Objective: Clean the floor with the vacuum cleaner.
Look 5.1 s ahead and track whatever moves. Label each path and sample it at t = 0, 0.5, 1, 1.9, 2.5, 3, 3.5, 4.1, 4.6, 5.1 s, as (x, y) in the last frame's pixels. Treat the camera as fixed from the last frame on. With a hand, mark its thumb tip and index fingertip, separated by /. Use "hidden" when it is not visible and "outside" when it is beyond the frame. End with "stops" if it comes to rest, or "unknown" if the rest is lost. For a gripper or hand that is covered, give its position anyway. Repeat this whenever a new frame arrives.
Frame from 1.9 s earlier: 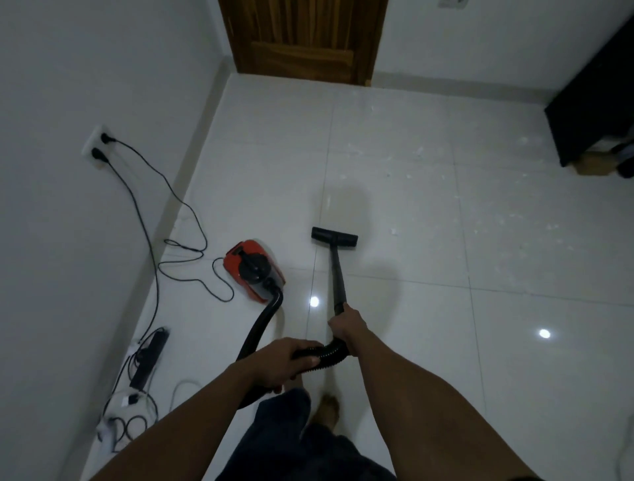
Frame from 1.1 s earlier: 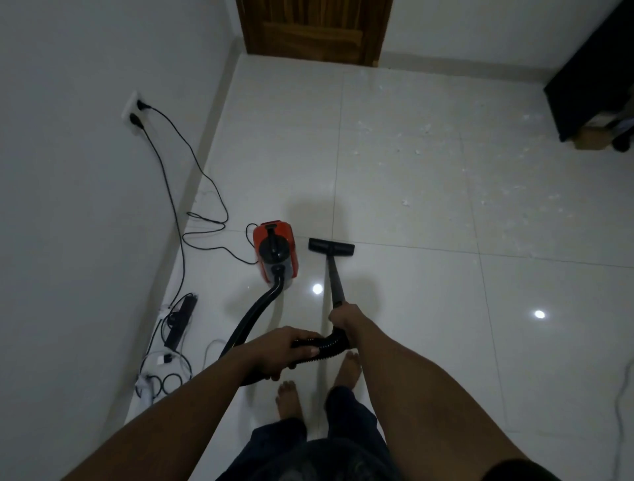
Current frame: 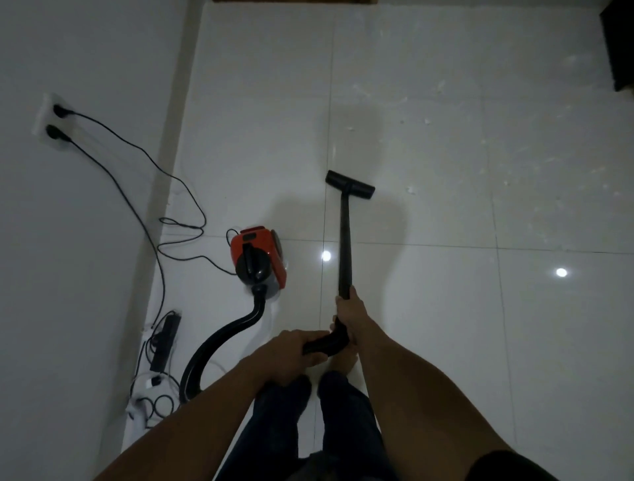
black vacuum wand with floor nozzle and hose: (345, 253) (341, 195) (348, 132) outside outside outside outside outside outside (367, 10)
red canister vacuum cleaner: (258, 260) (258, 260) (258, 260) (258, 260) hidden hidden hidden hidden hidden (251, 102)
left hand: (325, 354)/(329, 330) (324, 277)/(330, 265) (335, 187)/(341, 183) (348, 31)/(350, 34) outside outside outside outside outside/(322, 2) (342, 74)/(344, 81)
right hand: (337, 297)/(347, 286) (336, 242)/(350, 231) (341, 180)/(348, 176) (351, 42)/(362, 44) outside outside outside outside outside (354, 65)/(370, 61)

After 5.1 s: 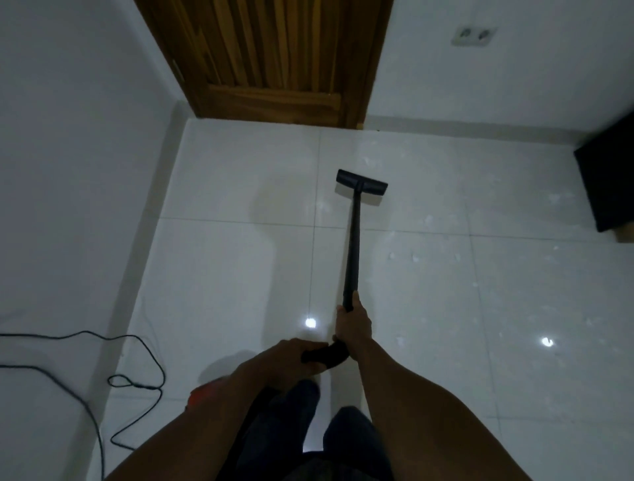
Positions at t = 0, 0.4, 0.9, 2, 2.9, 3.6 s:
black vacuum wand with floor nozzle and hose: (354, 253) (375, 382) outside outside (420, 466) (418, 312)
red canister vacuum cleaner: (205, 395) outside outside (228, 431) stops
left hand: (324, 366)/(327, 353) outside outside outside outside (425, 427)/(421, 407)
right hand: (339, 306)/(357, 290) (363, 443)/(379, 414) outside outside outside (408, 361)/(418, 340)

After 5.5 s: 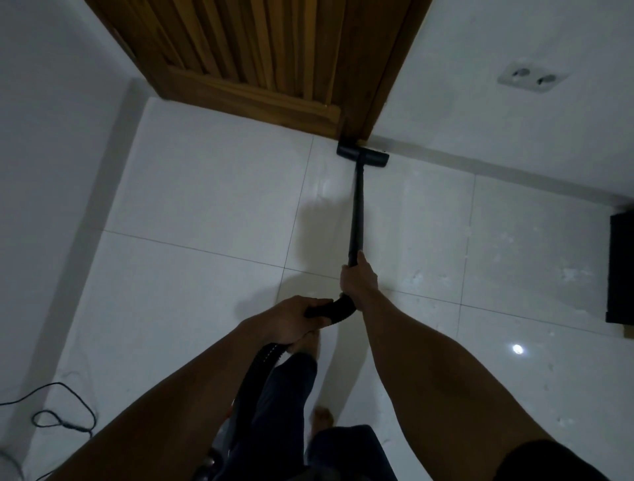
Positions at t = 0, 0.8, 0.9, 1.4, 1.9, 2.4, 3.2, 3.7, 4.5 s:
black vacuum wand with floor nozzle and hose: (357, 218) (398, 402) (396, 437) outside outside outside outside outside outside
red canister vacuum cleaner: (218, 446) outside outside outside outside outside (206, 480) stops
left hand: (329, 317)/(330, 300) outside outside outside outside outside outside outside outside
right hand: (347, 268)/(363, 251) (366, 445)/(388, 414) (362, 478)/(387, 444) outside outside outside outside outside outside

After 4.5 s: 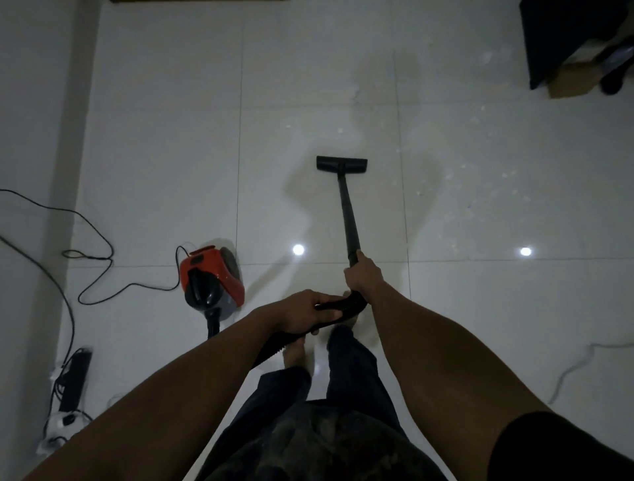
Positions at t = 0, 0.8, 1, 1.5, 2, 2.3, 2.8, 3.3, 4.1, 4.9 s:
black vacuum wand with floor nozzle and hose: (349, 220) (350, 83) (333, 51) outside outside outside outside (344, 22) (406, 217) (388, 458)
red canister vacuum cleaner: (211, 282) (211, 282) (211, 282) (225, 197) (254, 27) (254, 236) (254, 236) (225, 231) (253, 253) (253, 282)
left hand: (340, 309)/(346, 294) (340, 148)/(339, 149) (326, 111)/(329, 116) (310, 21)/(312, 33) outside outside outside/(315, 6) (327, 96)/(333, 96) (384, 324)/(387, 306) outside
right hand: (351, 271)/(362, 248) (349, 142)/(358, 123) (336, 112)/(344, 96) (323, 38)/(333, 29) outside outside (326, 1)/(338, 2) (339, 86)/(353, 76) (394, 272)/(409, 252) outside/(381, 463)

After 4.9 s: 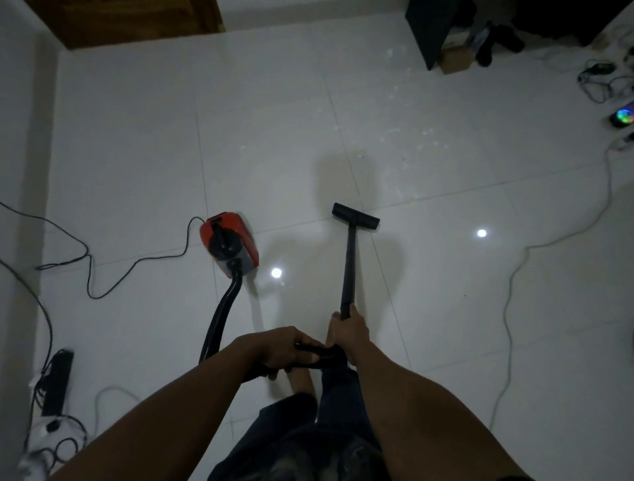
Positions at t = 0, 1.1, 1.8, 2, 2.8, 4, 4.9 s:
black vacuum wand with floor nozzle and hose: (350, 273) (384, 200) (369, 122) (359, 100) (334, 16) outside outside
red canister vacuum cleaner: (229, 244) (225, 253) (225, 253) (225, 253) (225, 253) outside outside
left hand: (315, 354)/(325, 343) (387, 257)/(387, 253) (386, 159)/(384, 162) (374, 132)/(374, 136) (340, 30)/(339, 42) outside outside
right hand: (338, 316)/(352, 302) (382, 246)/(385, 236) (379, 162)/(378, 151) (370, 140)/(370, 130) (340, 55)/(343, 52) outside outside

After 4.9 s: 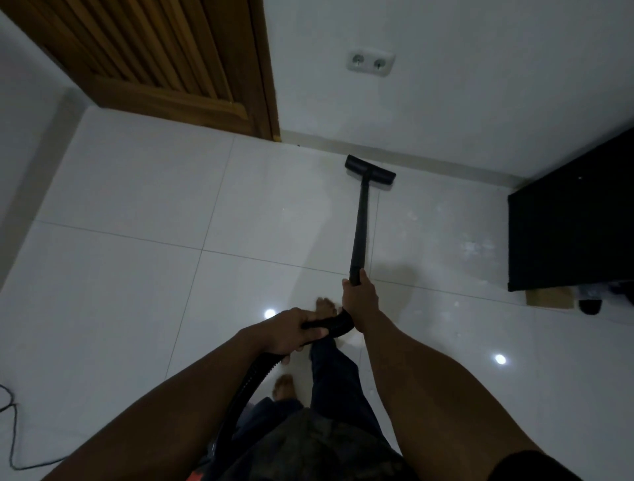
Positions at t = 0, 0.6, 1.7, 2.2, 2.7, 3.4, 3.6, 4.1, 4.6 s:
black vacuum wand with floor nozzle and hose: (361, 234) (372, 380) outside outside outside outside outside outside outside
red canister vacuum cleaner: (203, 466) outside outside outside outside stops
left hand: (325, 330)/(330, 315) outside outside outside outside outside outside outside outside
right hand: (344, 280)/(360, 267) (351, 429)/(373, 402) outside outside outside outside outside outside outside

